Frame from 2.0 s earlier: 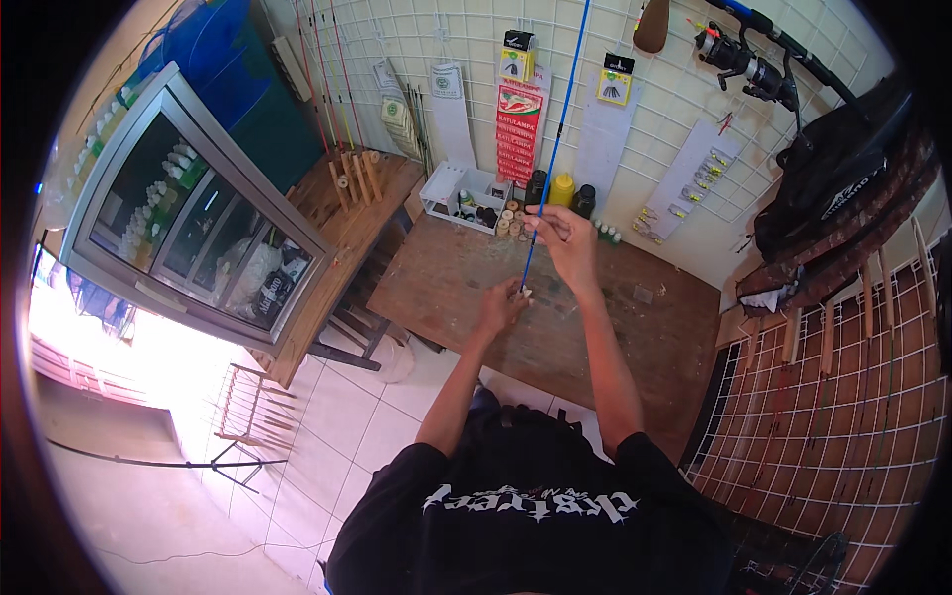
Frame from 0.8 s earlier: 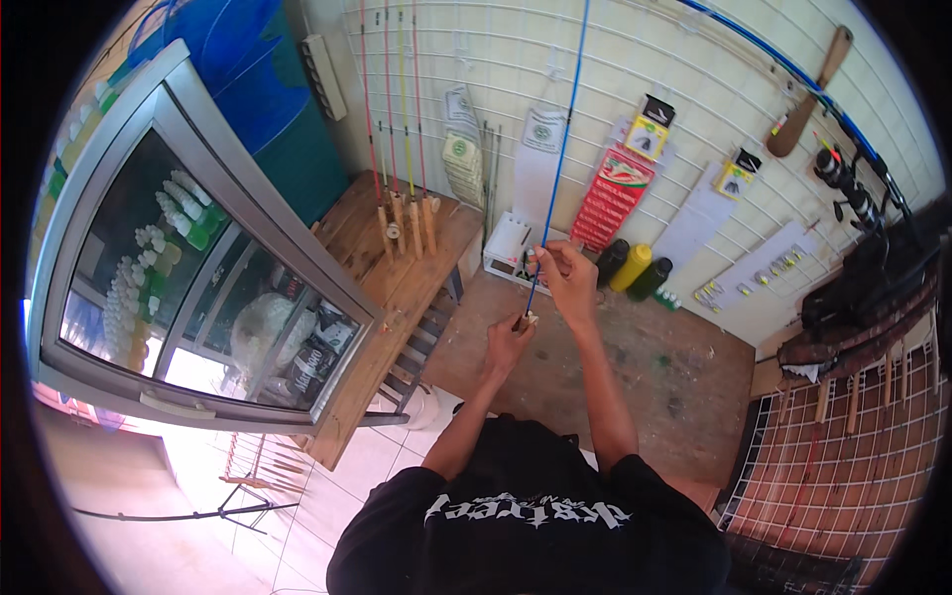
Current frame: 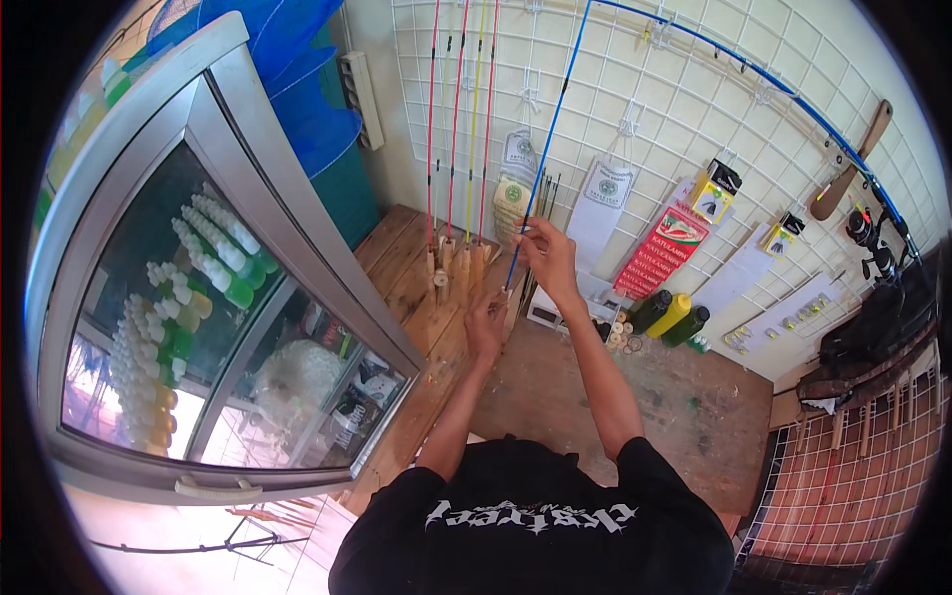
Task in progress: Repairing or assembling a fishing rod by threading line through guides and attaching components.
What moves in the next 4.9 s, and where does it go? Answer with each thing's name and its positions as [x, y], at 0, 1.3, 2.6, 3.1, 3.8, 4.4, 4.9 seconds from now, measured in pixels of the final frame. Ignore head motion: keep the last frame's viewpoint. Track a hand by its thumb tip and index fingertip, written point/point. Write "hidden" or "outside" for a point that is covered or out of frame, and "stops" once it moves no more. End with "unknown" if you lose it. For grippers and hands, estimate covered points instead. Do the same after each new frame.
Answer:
blue fishing rod with wooden handle: [543, 161] [519, 126] [508, 149] stops
left hand: [505, 308]/[499, 293] [500, 272]/[495, 257] [495, 270]/[489, 258] [497, 277]/[488, 265] [500, 283]/[490, 272] [521, 324]/[517, 311] [532, 388]/[526, 370]
right hand: [521, 239]/[519, 225] [508, 209]/[511, 196] [502, 239]/[504, 221] [507, 249]/[506, 229] [513, 263]/[514, 241] [525, 313]/[523, 298] [544, 278]/[542, 272]

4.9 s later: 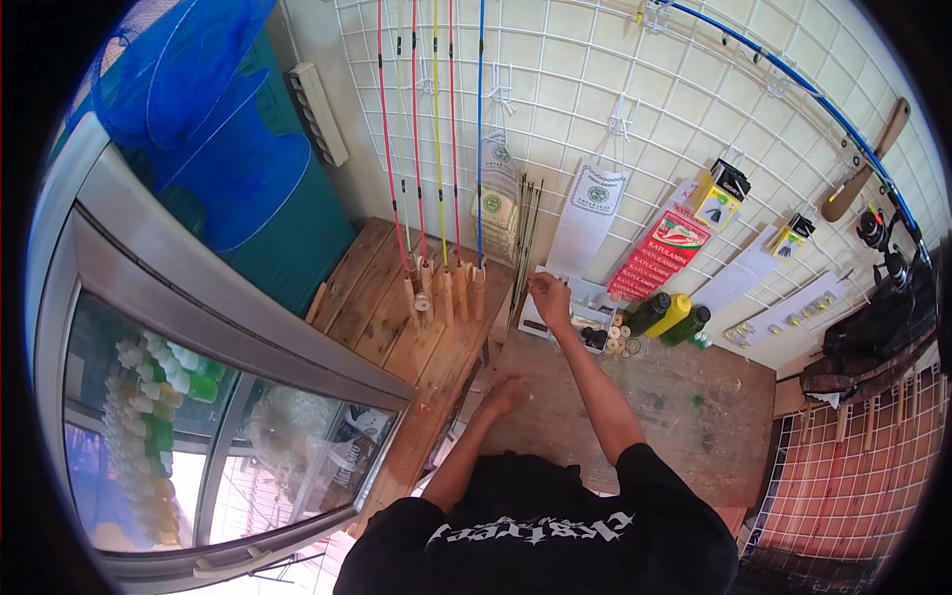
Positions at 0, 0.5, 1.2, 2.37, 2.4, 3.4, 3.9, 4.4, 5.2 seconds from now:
green fishing rod with wooden handle: hidden [526, 271] [525, 269] [511, 291] [511, 292] [536, 307] [591, 324] [614, 328] [601, 306]
left hand: [532, 396]/[525, 377] [528, 414]/[525, 395] [524, 413]/[524, 397] [501, 372]/[492, 356] [500, 371]/[491, 354] [493, 375]/[491, 368] [499, 393]/[492, 388] [489, 406]/[488, 399] [496, 423]/[498, 411]
right hand: [537, 283]/[535, 276] [533, 256]/[537, 255] [530, 263]/[531, 261] [507, 292]/[510, 288] [506, 293]/[509, 289] [532, 329]/[529, 320] [620, 323]/[619, 310] [682, 329]/[682, 312] [606, 371]/[598, 355]

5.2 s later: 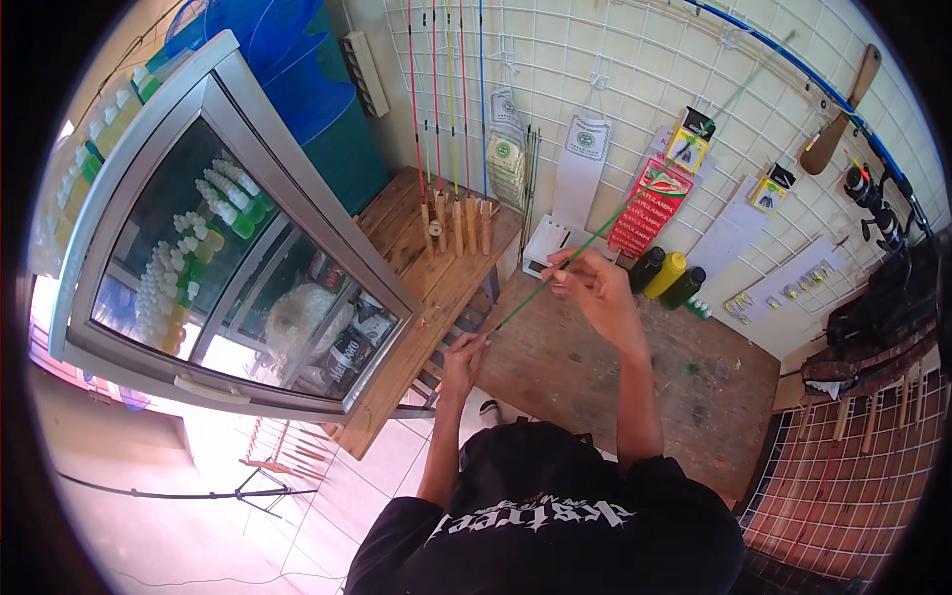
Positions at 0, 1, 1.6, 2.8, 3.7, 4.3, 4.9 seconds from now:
green fishing rod with wooden handle: [588, 245] [727, 281] [749, 278] [748, 252] stops
small wooden line spool: hidden hidden hidden [614, 284] [611, 276] [609, 287] [664, 330]
left hand: [483, 345]/[486, 334] [632, 335]/[625, 325] [703, 298]/[694, 284] [626, 333]/[626, 324] [608, 292]/[612, 278] [606, 289]/[604, 282] [650, 344]/[653, 320]
right hand: [565, 271]/[559, 258] [692, 300]/[690, 272] [663, 333]/[670, 319] [636, 378]/[651, 359] [633, 395]/[648, 376] [637, 392]/[646, 376] [667, 358]/[673, 345]

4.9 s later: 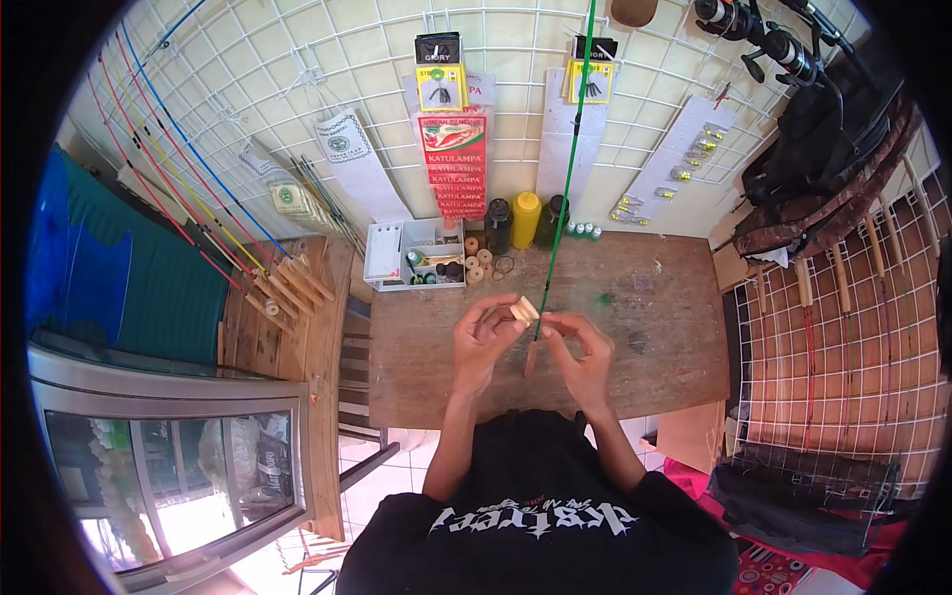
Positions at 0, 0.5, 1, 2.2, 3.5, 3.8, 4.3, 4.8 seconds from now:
small wooden line spool: [524, 311] [536, 327] [543, 326] [547, 343] [518, 316] [533, 323] [536, 337] [500, 327]
left hand: [522, 327]/[513, 297] [538, 342]/[527, 313] [543, 341]/[531, 316] [548, 360]/[549, 331] [524, 333]/[516, 304] [534, 338]/[529, 308] [534, 348]/[534, 319] [501, 342]/[495, 312]
right hand: [550, 331]/[550, 314] [557, 336]/[561, 322] [559, 341]/[565, 329] [568, 340]/[564, 346] [579, 333]/[582, 318] [552, 338]/[555, 319] [597, 318]/[596, 318] [677, 300]/[675, 302]

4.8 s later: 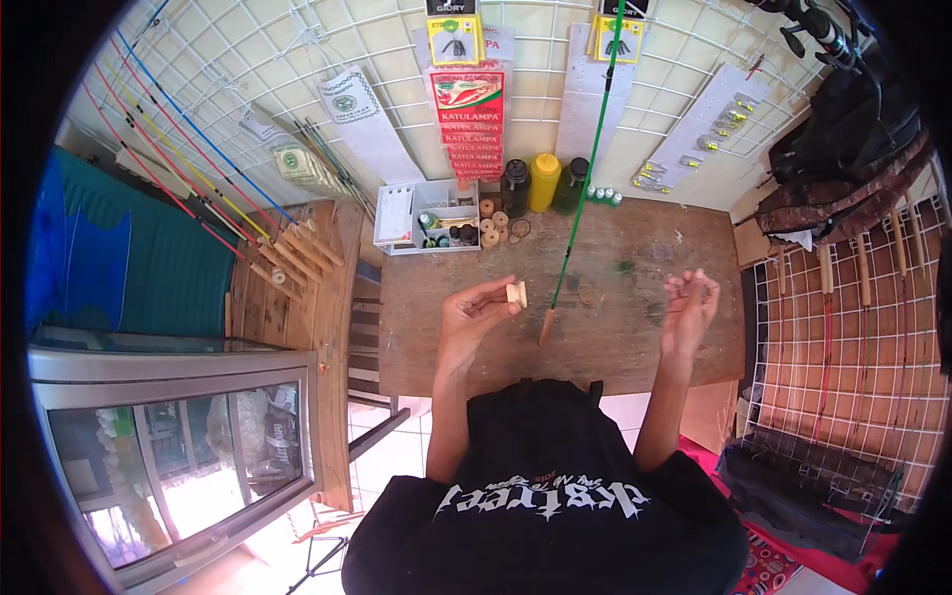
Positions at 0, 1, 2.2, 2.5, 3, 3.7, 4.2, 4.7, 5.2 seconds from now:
small wooden line spool: [516, 295] [542, 310] [488, 295] [514, 300] [531, 311] hidden hidden [420, 337] [450, 312]
left hand: [517, 310]/[511, 278] [540, 328]/[539, 289] [492, 314]/[483, 277] [514, 320]/[507, 282] [529, 330]/[529, 298] [536, 310]/[535, 287] [437, 276]/[425, 261] [436, 326]/[435, 279] [450, 279]/[435, 257]
right hand: [698, 274]/[696, 276] [560, 315]/[556, 284] [703, 283]/[712, 279] [643, 285]/[644, 273] [569, 303]/[559, 298] [596, 283]/[588, 282] [677, 292]/[668, 294] [724, 260]/[717, 257] [632, 280]/[643, 262]

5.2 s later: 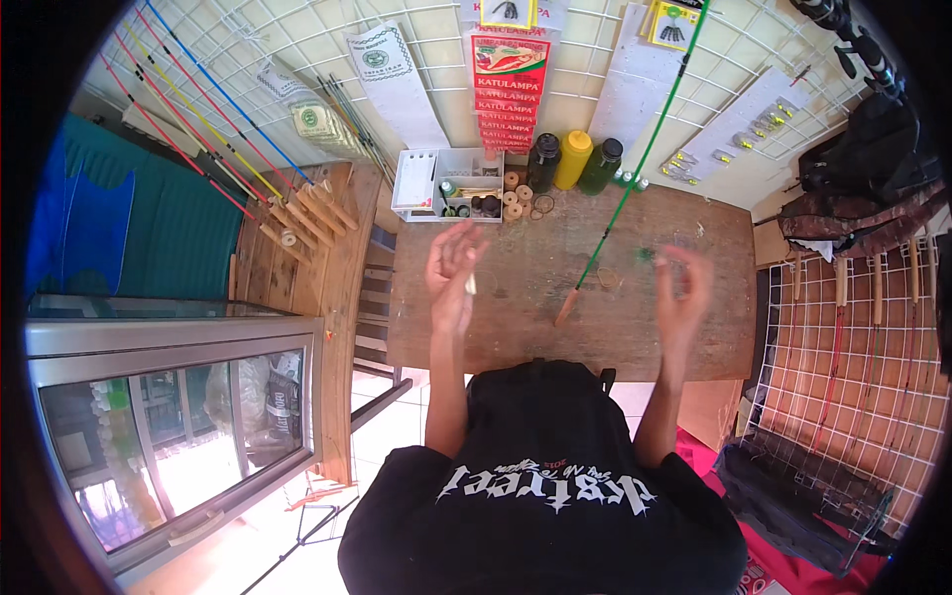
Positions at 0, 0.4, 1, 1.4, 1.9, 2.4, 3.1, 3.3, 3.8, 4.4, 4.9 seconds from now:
small wooden line spool: [470, 284] [540, 298] [552, 283] [530, 276] [502, 270] [549, 286] [517, 275] [509, 276] [437, 309] [457, 321] hidden
left hand: [473, 250]/[459, 226] [548, 269]/[546, 243] [547, 296]/[545, 265] [526, 290]/[521, 262] [500, 283]/[491, 256] [542, 305]/[539, 271] [513, 295]/[506, 261] [506, 293]/[497, 261] [442, 315]/[439, 297] [462, 324]/[457, 306] [504, 324]/[499, 308]
right hand: [659, 268]/[672, 250] [538, 317]/[542, 280] [573, 296]/[570, 273] [658, 263]/[656, 255] [742, 273]/[747, 261] [578, 292]/[576, 263] [711, 258]/[707, 257] [736, 272]/[730, 272] [647, 329]/[646, 322] [659, 313]/[663, 301] [655, 292]/[661, 291]

